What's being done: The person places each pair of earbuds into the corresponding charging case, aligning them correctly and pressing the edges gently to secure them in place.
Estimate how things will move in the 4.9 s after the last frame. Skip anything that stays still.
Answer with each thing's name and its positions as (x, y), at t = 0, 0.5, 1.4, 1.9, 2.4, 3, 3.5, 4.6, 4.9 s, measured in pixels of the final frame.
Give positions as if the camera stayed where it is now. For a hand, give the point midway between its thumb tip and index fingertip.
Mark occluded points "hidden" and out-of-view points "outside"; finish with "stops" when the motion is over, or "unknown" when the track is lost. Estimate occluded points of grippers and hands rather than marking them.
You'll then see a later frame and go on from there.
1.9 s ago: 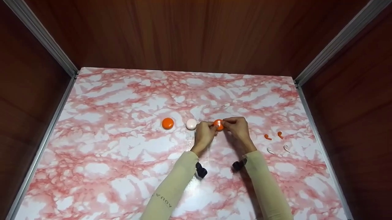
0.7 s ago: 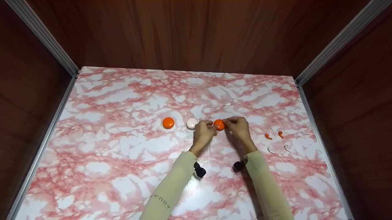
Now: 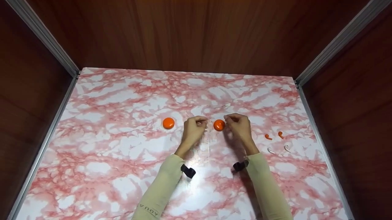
round white charging case: (192, 124) (192, 124) (193, 124) (192, 124) (193, 124) (194, 124) (198, 122) (204, 123) (205, 124)
left hand: (210, 119) (199, 113) (192, 118) (192, 123) (194, 121) (195, 120) (198, 119) (206, 122) (207, 123)
right hand: (227, 115) (221, 116) (202, 121) (199, 121) (199, 121) (200, 120) (204, 120) (210, 121) (211, 121)

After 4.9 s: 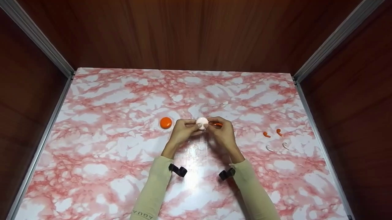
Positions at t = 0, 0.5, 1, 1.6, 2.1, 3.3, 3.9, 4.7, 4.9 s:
right hand: (208, 120) (209, 118) (209, 117) (211, 116) (211, 116) (241, 126) (261, 136) (271, 147) (271, 146)

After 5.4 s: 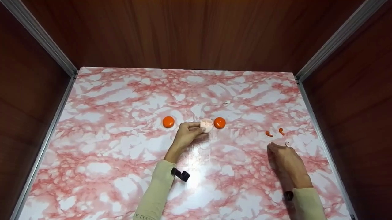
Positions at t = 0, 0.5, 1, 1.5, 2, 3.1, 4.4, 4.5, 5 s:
white earbud: hidden hidden hidden hidden hidden (229, 119) (211, 121) (211, 121) (208, 124)
right hand: (276, 150) (274, 152) (276, 144) (269, 134) (259, 126) (231, 117) (214, 119) (213, 119) (212, 123)

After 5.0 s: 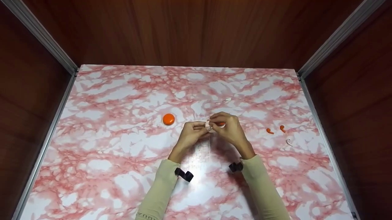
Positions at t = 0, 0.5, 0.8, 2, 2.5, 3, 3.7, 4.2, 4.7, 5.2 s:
right hand: (212, 120) (212, 121) (214, 121) (250, 125) (269, 131) (283, 137) (288, 142) (291, 143) stops

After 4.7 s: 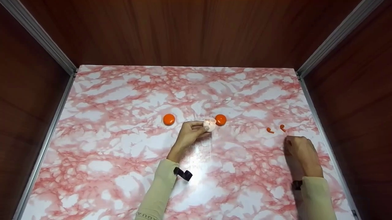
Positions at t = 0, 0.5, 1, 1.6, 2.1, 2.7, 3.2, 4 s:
white earbud: hidden hidden (279, 131) (256, 126) (239, 120) (222, 121) (217, 122) (216, 124)
right hand: (290, 142) (292, 142) (280, 131) (261, 122) (243, 116) (227, 117) (222, 118) (220, 121)

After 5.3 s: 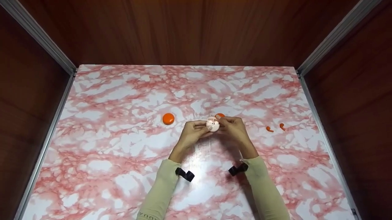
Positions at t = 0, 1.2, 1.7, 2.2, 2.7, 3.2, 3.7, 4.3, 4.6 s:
round white charging case: (213, 124) (212, 123) (211, 123) (207, 123) (203, 122) (198, 119) (195, 119) stops
left hand: (214, 123) (214, 122) (212, 122) (209, 121) (204, 120) (199, 117) (197, 121) (196, 115) (196, 116)
right hand: (218, 116) (220, 114) (219, 116) (215, 117) (209, 117) (204, 114) (201, 113) stops

